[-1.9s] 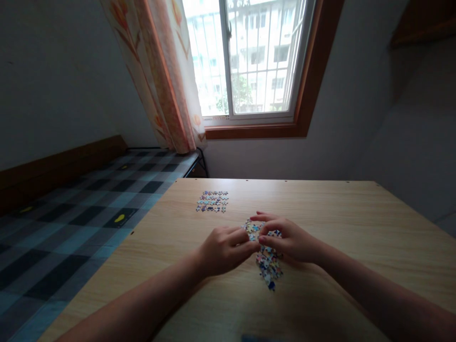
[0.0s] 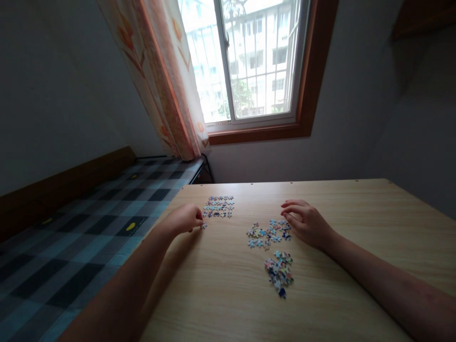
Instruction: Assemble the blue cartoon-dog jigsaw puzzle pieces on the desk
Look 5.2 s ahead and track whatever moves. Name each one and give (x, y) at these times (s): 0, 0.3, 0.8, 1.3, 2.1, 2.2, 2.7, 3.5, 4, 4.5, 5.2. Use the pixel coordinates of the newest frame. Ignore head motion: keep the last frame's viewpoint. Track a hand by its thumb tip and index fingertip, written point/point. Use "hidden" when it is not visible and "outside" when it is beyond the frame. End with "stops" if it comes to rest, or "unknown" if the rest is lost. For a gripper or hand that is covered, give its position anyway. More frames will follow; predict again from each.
small jigsaw piece: hidden hidden hidden hidden hidden hidden hidden hidden hidden (230, 231) (216, 224)
left hand: (201, 224)/(200, 228) (204, 225)/(192, 231) (202, 220)/(192, 222) (207, 213)/(196, 218) (253, 250)/(243, 253) (253, 249)/(243, 252) (258, 249)/(251, 247) (257, 246)/(257, 247) (222, 235)/(228, 240) (244, 253)/(236, 252) (235, 239)/(225, 229)
right hand: (285, 214)/(282, 217) (285, 214)/(282, 218) (284, 215)/(282, 219) (284, 215)/(281, 218) (280, 252)/(283, 248) (279, 251)/(282, 248) (272, 242)/(275, 241) (272, 231)/(273, 237) (281, 217)/(280, 222) (282, 217)/(281, 222) (282, 218)/(282, 225)

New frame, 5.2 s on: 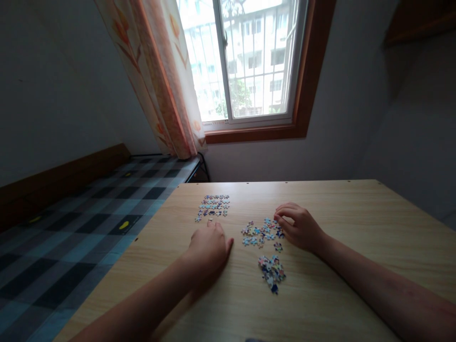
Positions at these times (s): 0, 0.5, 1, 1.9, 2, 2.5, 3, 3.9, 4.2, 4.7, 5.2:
left hand: (230, 237)/(220, 228) (226, 234)/(214, 229) (227, 233)/(215, 229) (254, 255)/(239, 260) (254, 257)/(239, 263) (254, 252)/(243, 261) (255, 243)/(250, 256) (265, 262)/(270, 259) (264, 263)/(268, 260) (260, 257)/(263, 251) (253, 249)/(258, 245)
right hand: (276, 217)/(277, 224) (276, 217)/(276, 225) (276, 218)/(276, 225) (274, 218)/(274, 226) (275, 217)/(274, 223) (279, 206)/(277, 213) (281, 224)/(277, 225) (280, 257)/(272, 261) (281, 262)/(274, 262) (280, 259)/(277, 257) (292, 245)/(279, 243)

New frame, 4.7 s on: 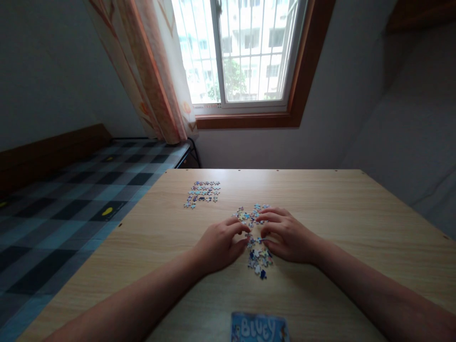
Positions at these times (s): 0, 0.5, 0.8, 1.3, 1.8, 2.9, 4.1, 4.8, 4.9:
left hand: (247, 240)/(250, 235) (241, 234)/(246, 229) (240, 232)/(244, 228) (236, 229)/(242, 228) (238, 239)/(249, 240) (246, 244)/(248, 240) (222, 230)/(218, 235) (231, 240)/(225, 243) (231, 240)/(225, 242)
right hand: (266, 242)/(263, 241) (278, 229)/(266, 227) (269, 233)/(263, 233) (267, 239)/(263, 242) (267, 229)/(262, 231) (263, 245)/(255, 244) stops

